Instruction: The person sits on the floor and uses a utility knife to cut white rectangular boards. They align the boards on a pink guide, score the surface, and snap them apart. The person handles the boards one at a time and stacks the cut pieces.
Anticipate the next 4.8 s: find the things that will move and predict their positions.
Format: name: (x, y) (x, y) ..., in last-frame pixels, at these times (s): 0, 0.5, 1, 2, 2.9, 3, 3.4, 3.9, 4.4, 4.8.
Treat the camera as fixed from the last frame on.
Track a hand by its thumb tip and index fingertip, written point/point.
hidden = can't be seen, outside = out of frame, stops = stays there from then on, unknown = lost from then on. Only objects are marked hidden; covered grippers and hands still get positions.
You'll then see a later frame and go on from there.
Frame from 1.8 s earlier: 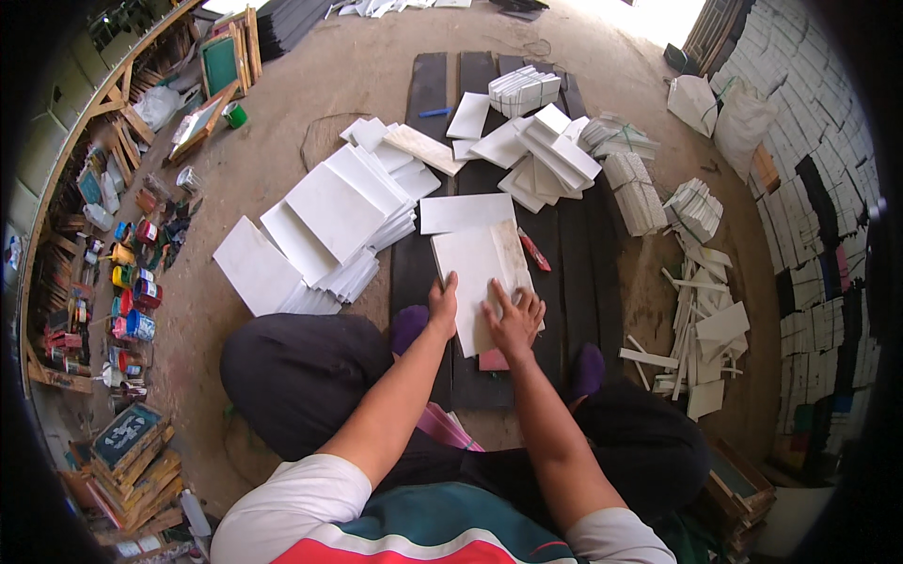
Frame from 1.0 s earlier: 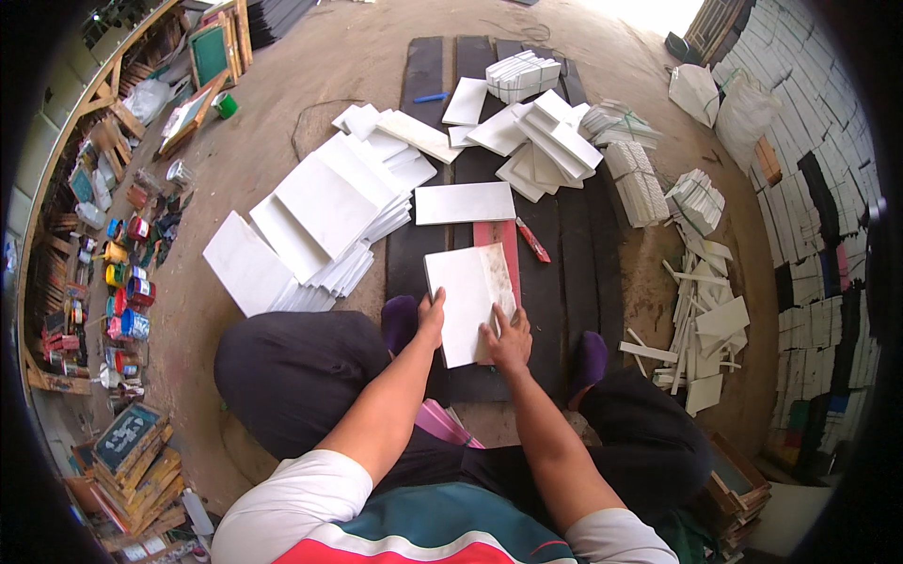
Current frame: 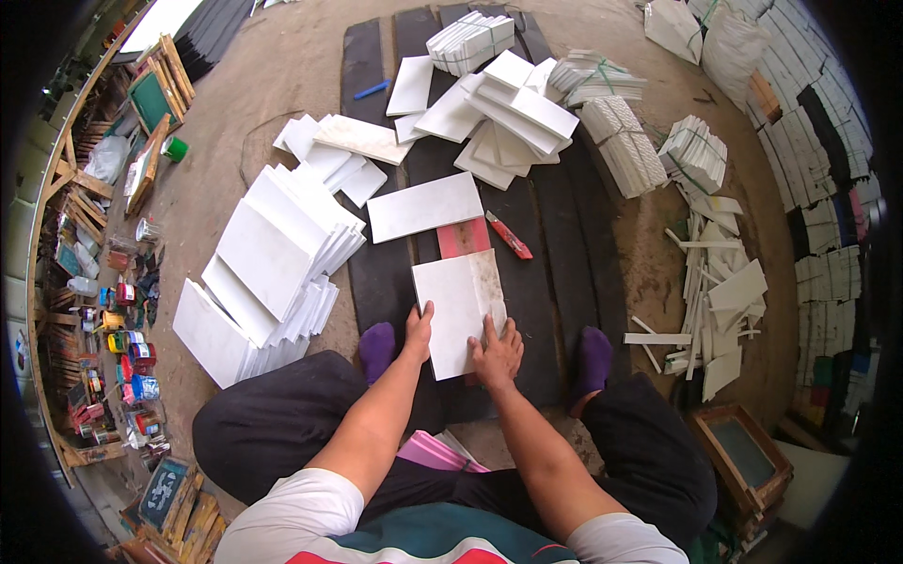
clean white rectangular board: (444, 317) (463, 314) stops
stained white board: (483, 303) (501, 302) (496, 301) (500, 308) (494, 275) (492, 276) (497, 262) (500, 264) (501, 302) (501, 303)
red utility knife: (509, 235) (509, 235) (509, 235) (504, 231) (496, 272) (495, 269) (489, 265) (488, 280) (499, 341) (506, 371)
left hand: (431, 301)/(431, 299) (445, 297)/(444, 297) (443, 300)/(427, 295) (472, 344)/(473, 295) (473, 341)/(475, 288) stops
right hand: (473, 341)/(489, 317) (486, 338)/(499, 313) (482, 339)/(492, 312) (504, 248)/(517, 240) (500, 294)/(500, 265) (495, 292)/(497, 263) (485, 289)/(493, 259) (489, 294)/(493, 277) (501, 356)/(504, 336) (505, 388)/(510, 363)

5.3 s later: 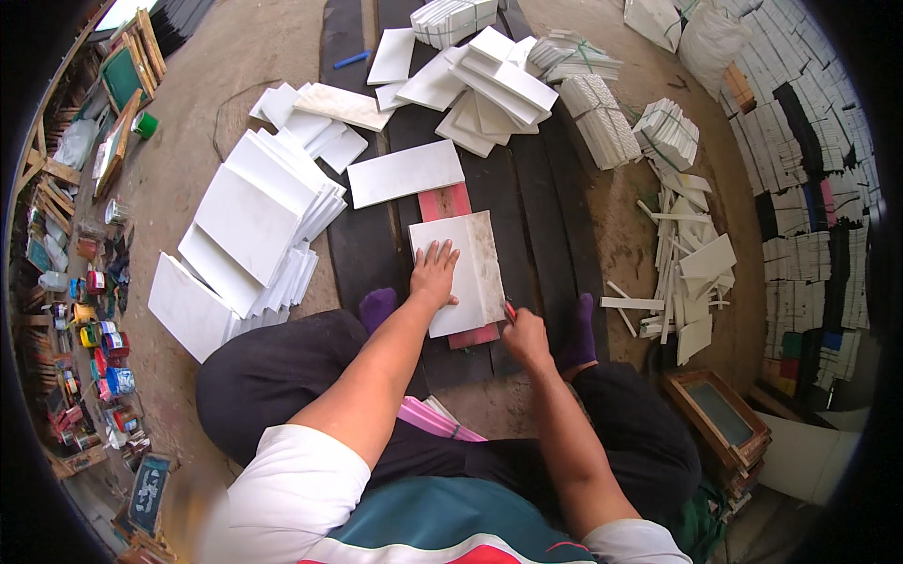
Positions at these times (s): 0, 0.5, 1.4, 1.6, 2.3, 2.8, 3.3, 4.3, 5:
stained white board: (483, 268) (480, 232) (481, 258) (482, 264) (485, 268) (481, 231) (481, 234) (480, 240) (480, 250)
red utility knife: (511, 313) (475, 230) (476, 258) (481, 290) (492, 330) (481, 239) (471, 227) (474, 255) (492, 336)
right hand: (510, 323)/(514, 310) (477, 251)/(476, 222) (478, 275)/(478, 255) (485, 309)/(483, 286) (496, 356)/(494, 334) (485, 259)/(481, 235) (474, 251)/(473, 222) (476, 270)/(476, 252) (494, 357)/(493, 333)

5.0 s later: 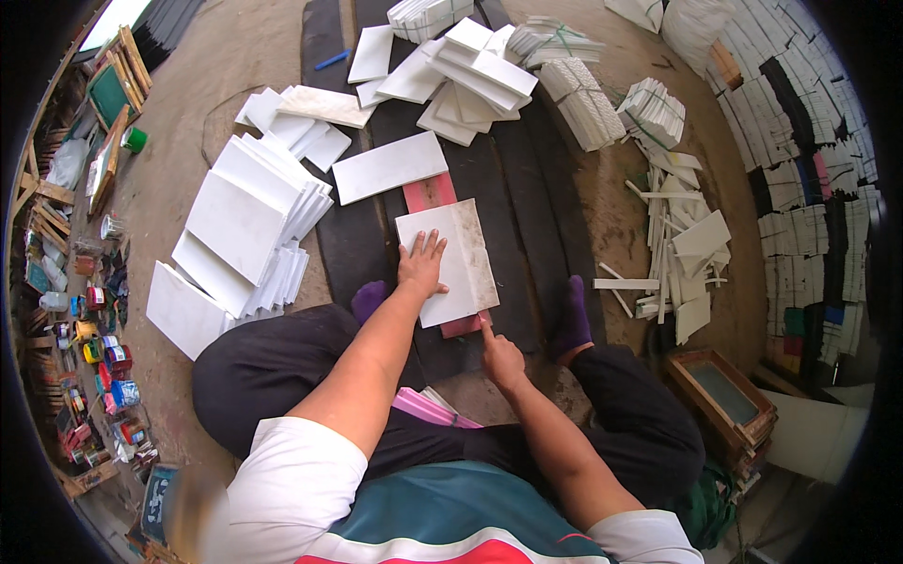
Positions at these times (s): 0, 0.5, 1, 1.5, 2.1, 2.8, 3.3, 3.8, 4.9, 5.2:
stained white board: (467, 239) (467, 245) (467, 233) (466, 221) (468, 232) (469, 246) (467, 217) (468, 230) (471, 257) (466, 245)
red utility knife: (484, 324) (473, 241) (455, 217) (456, 229) (476, 301) (478, 255) (454, 217) (460, 245) (490, 283) (467, 220)
right hand: (487, 345)/(485, 320) (482, 265)/(475, 236) (461, 238)/(456, 208) (456, 242)/(458, 228) (480, 322)/(478, 296) (484, 278)/(476, 248) (459, 238)/(455, 209) (466, 261)/(462, 240) (497, 302)/(488, 279) (475, 241)/(467, 216)

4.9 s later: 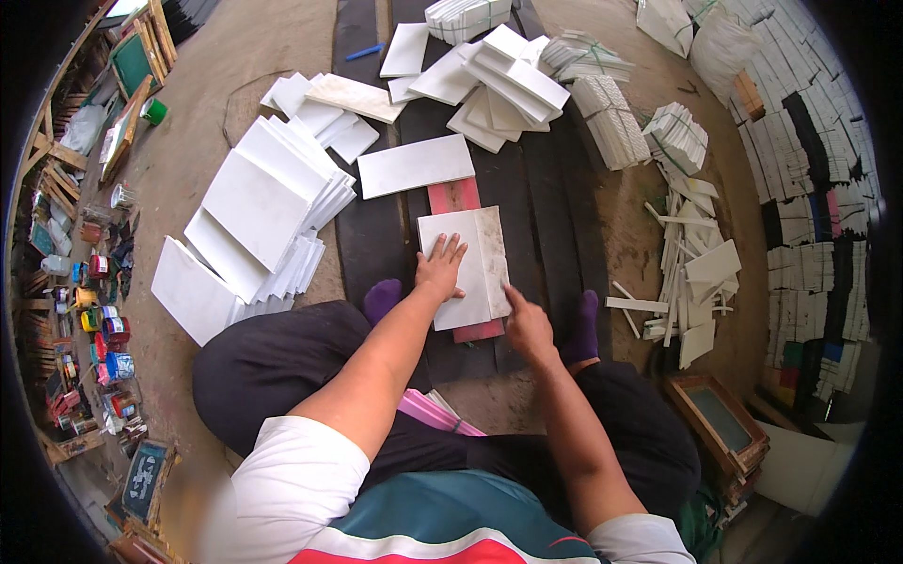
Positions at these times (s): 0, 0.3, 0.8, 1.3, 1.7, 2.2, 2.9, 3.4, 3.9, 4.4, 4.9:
clean white rectangular board: (451, 269) (452, 270) (450, 272) (451, 270) (454, 268) (447, 272) (481, 267) (502, 236) (478, 186) (445, 204) (480, 245)
stained white board: (490, 264) (486, 252) (488, 225) (478, 267) (481, 264) (466, 264) (443, 263) (445, 235) (365, 185) (274, 191) (273, 195)
narrow stained board strip: hidden hidden hidden (495, 260) (495, 260) (491, 266) (651, 234) stops
red utility knife: (508, 292) (490, 227) (478, 222) (488, 280) (517, 301) (513, 297) (554, 260) (535, 255) (511, 214) (488, 224) (513, 260)
left hand: (461, 298)/(464, 244) (461, 300)/(464, 246) (459, 301)/(462, 247) (462, 299)/(463, 246) (461, 296)/(444, 242) (432, 278)/(417, 276) (462, 271)/(457, 264) (437, 238)/(439, 243) (333, 201)/(340, 197) (282, 187)/(241, 186) (428, 239)/(428, 246)
right hand: (513, 312)/(506, 288) (496, 248)/(491, 223) (480, 241)/(479, 215) (493, 304)/(490, 275) (511, 316)/(523, 305) (499, 304)/(509, 307) (544, 263)/(549, 263) (512, 264)/(519, 268) (493, 220)/(491, 225) (470, 231)/(470, 234) (501, 268)/(501, 273)

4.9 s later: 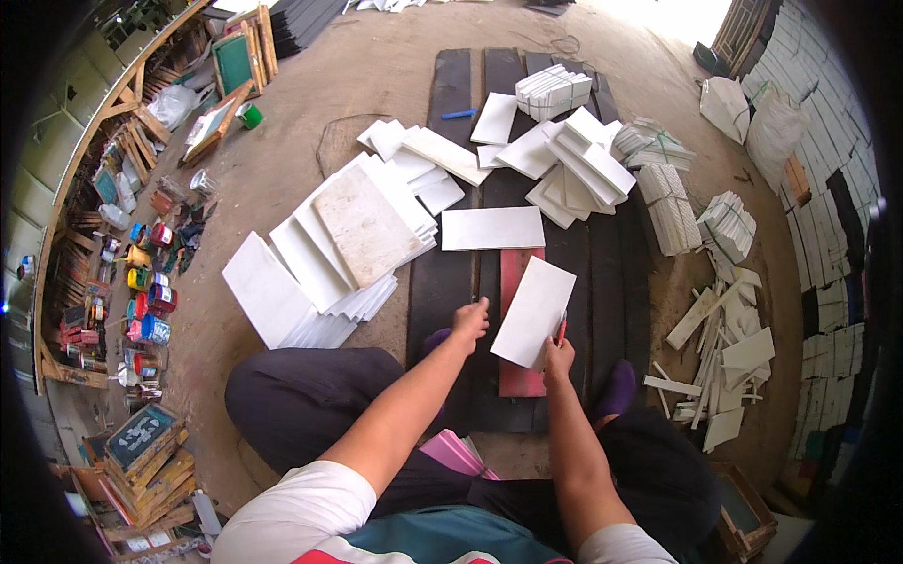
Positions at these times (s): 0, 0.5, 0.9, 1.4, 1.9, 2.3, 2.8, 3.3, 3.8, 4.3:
clean white rectangular board: (533, 312) (545, 319) (584, 299) (539, 292) (541, 295) (536, 298) (533, 305) (530, 309) (529, 310) (552, 337)
clean white rectangular board: (492, 228) (492, 230) (506, 241) (508, 278) (511, 292) (505, 303) (503, 309) (500, 313) (501, 293) (580, 283)
red utility knife: (562, 330) (570, 343) (606, 327) (571, 309) (571, 314) (565, 314) (561, 318) (557, 321) (555, 327) (606, 311)
left hand: (488, 298)/(485, 305) (470, 242)/(476, 256) (480, 250)/(468, 243) (504, 266)/(516, 267) (507, 274)/(523, 276) (501, 273)/(518, 275) (499, 279)/(518, 283) (495, 285)/(518, 287) (518, 306)/(519, 297) (540, 327)/(546, 318)
right hand: (549, 336)/(548, 340) (557, 345)/(556, 348) (590, 324)/(598, 317) (558, 315)/(576, 289) (558, 320)/(575, 296) (552, 321)/(566, 301) (550, 325)/(563, 307) (548, 329)/(562, 311) (551, 331)/(563, 314) (593, 314)/(604, 286)

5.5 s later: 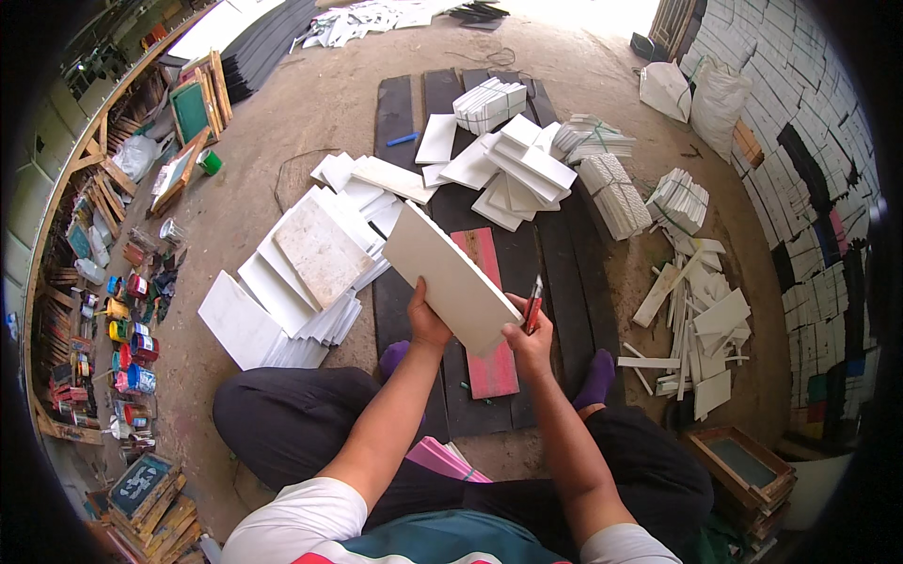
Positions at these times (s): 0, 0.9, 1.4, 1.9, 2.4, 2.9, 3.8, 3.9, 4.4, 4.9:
clean white rectangular board: (449, 279) (472, 292) (496, 313) (461, 327) (447, 330) stops
clean white rectangular board: (463, 258) (474, 273) (500, 288) (521, 327) (501, 326) (501, 325) (502, 330) (502, 328) (501, 322) (501, 320)
red utility knife: (533, 309) (576, 316) (576, 301) (533, 325) (512, 323) (507, 324) (510, 333) (507, 329) (503, 324) (502, 321)
left hand: (419, 277)/(443, 264) (453, 275)/(448, 255) (459, 305)/(452, 283) (430, 322)/(425, 319) (419, 326)/(402, 323) (447, 334)/(453, 308) (472, 356)/(487, 325) stops
right hand: (502, 323)/(505, 302) (541, 306)/(546, 292) (547, 323)/(550, 316) (506, 335)/(513, 333) (491, 334)/(502, 332) (492, 334)/(501, 334) (507, 343)/(514, 336) (505, 342)/(511, 332) (499, 338)/(508, 328) (499, 333)/(506, 333)

